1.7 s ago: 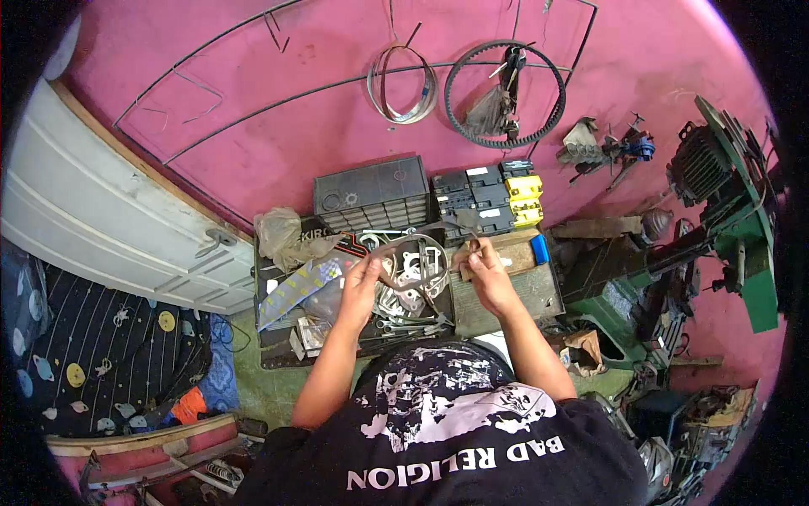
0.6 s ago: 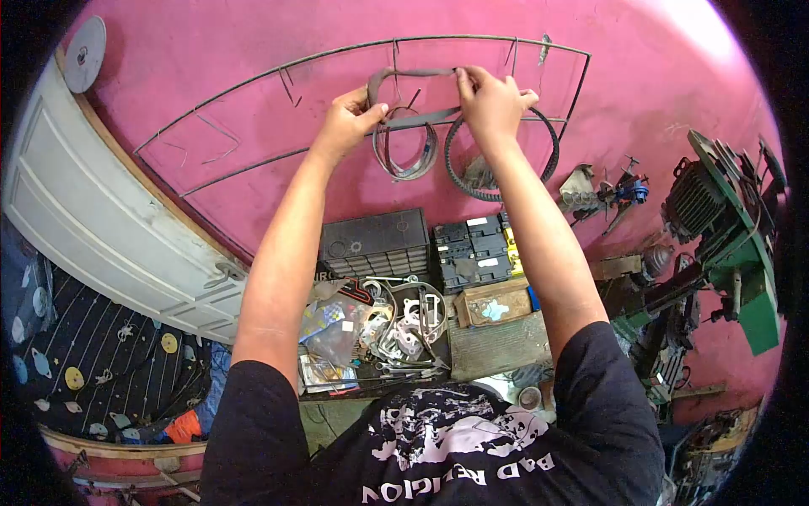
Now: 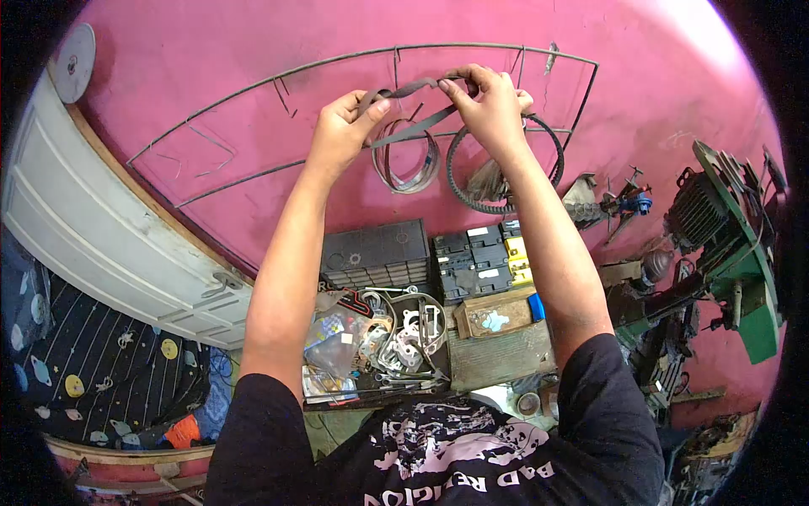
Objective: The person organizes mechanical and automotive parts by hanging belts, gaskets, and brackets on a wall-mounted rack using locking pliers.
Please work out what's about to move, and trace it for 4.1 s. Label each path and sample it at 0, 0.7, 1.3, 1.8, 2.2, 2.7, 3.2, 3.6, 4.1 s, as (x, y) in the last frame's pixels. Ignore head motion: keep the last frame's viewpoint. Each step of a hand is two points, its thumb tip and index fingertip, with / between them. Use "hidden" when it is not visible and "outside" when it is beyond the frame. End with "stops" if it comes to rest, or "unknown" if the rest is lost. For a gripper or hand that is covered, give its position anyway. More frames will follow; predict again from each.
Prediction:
gray flexible belt loop: (415, 110) (434, 161) (412, 303) (439, 323) (439, 315) (416, 118) (412, 155) stops
left hand: (385, 108)/(388, 95) (393, 164)/(393, 143) (428, 318)/(420, 293) (420, 369)/(412, 350) (373, 344)/(383, 294) (395, 127)/(386, 99) (380, 167)/(378, 161) (391, 182)/(382, 178) (355, 362)/(331, 343)
right hand: (443, 84)/(455, 76) (471, 139)/(499, 105) (449, 294)/(434, 272) (464, 315)/(455, 274) (516, 303)/(490, 280) (443, 105)/(446, 92) (440, 156)/(444, 137) (447, 163)/(447, 134) (393, 353)/(392, 329)

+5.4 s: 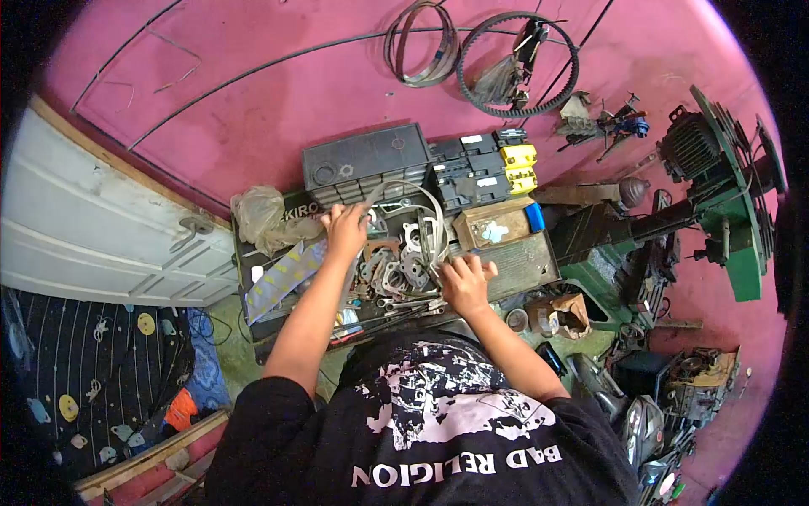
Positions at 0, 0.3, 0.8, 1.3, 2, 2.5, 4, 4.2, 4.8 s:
U-shaped metal strap bracket: (407, 185) (427, 145) outside (421, 3) stops
U-shaped metal strap bracket: hidden (429, 210) (429, 210) (429, 210) (423, 210) (430, 206) (420, 4) stops
left hand: (370, 223)/(366, 206) (374, 200)/(370, 192) (367, 40)/(347, 40) (363, 108)/(352, 84) (399, 224)/(387, 200) (388, 224)/(384, 220) (367, 84)/(356, 76) (378, 126)/(355, 93) (426, 264)/(421, 248)
right hand: (446, 274)/(443, 269) (495, 249)/(489, 239) (549, 73)/(548, 63) (499, 102)/(499, 83) (428, 279)/(449, 271) (452, 274)/(454, 271) (500, 94)/(491, 68) (493, 133)/(498, 98) (432, 264)/(435, 260)

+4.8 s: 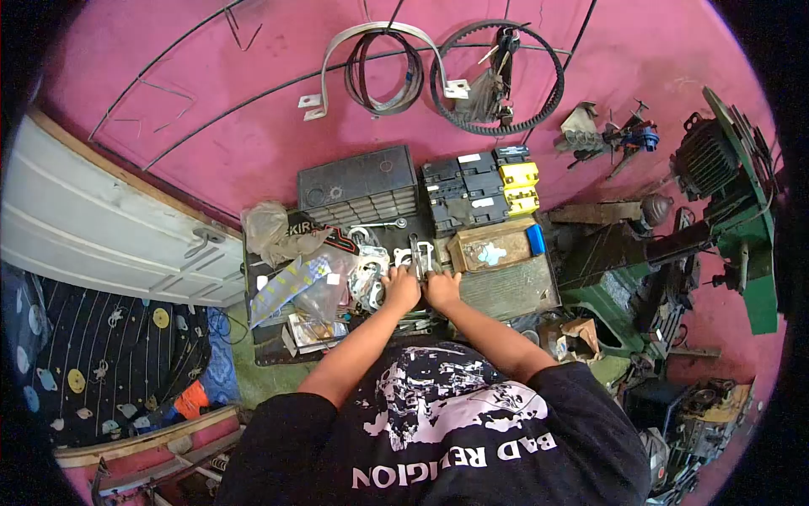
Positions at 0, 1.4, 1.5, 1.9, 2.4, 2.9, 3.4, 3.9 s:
metal locking pliers: (418, 261) (423, 81) (406, 58) (420, 48) (406, 44) (393, 59) (384, 69) (384, 69)
left hand: (417, 284)/(414, 268) (413, 119)/(417, 99) (409, 96)/(410, 78) (426, 75)/(443, 86) (409, 60)/(428, 71) (398, 76)/(416, 83) (395, 143)/(397, 142) (395, 296)/(398, 294)
right hand: (423, 284)/(427, 281) (421, 131)/(433, 104) (419, 106)/(426, 80) (417, 121)/(426, 84) (410, 101)/(421, 66) (401, 112)/(410, 77) (428, 171)/(433, 138) (494, 305)/(490, 294)

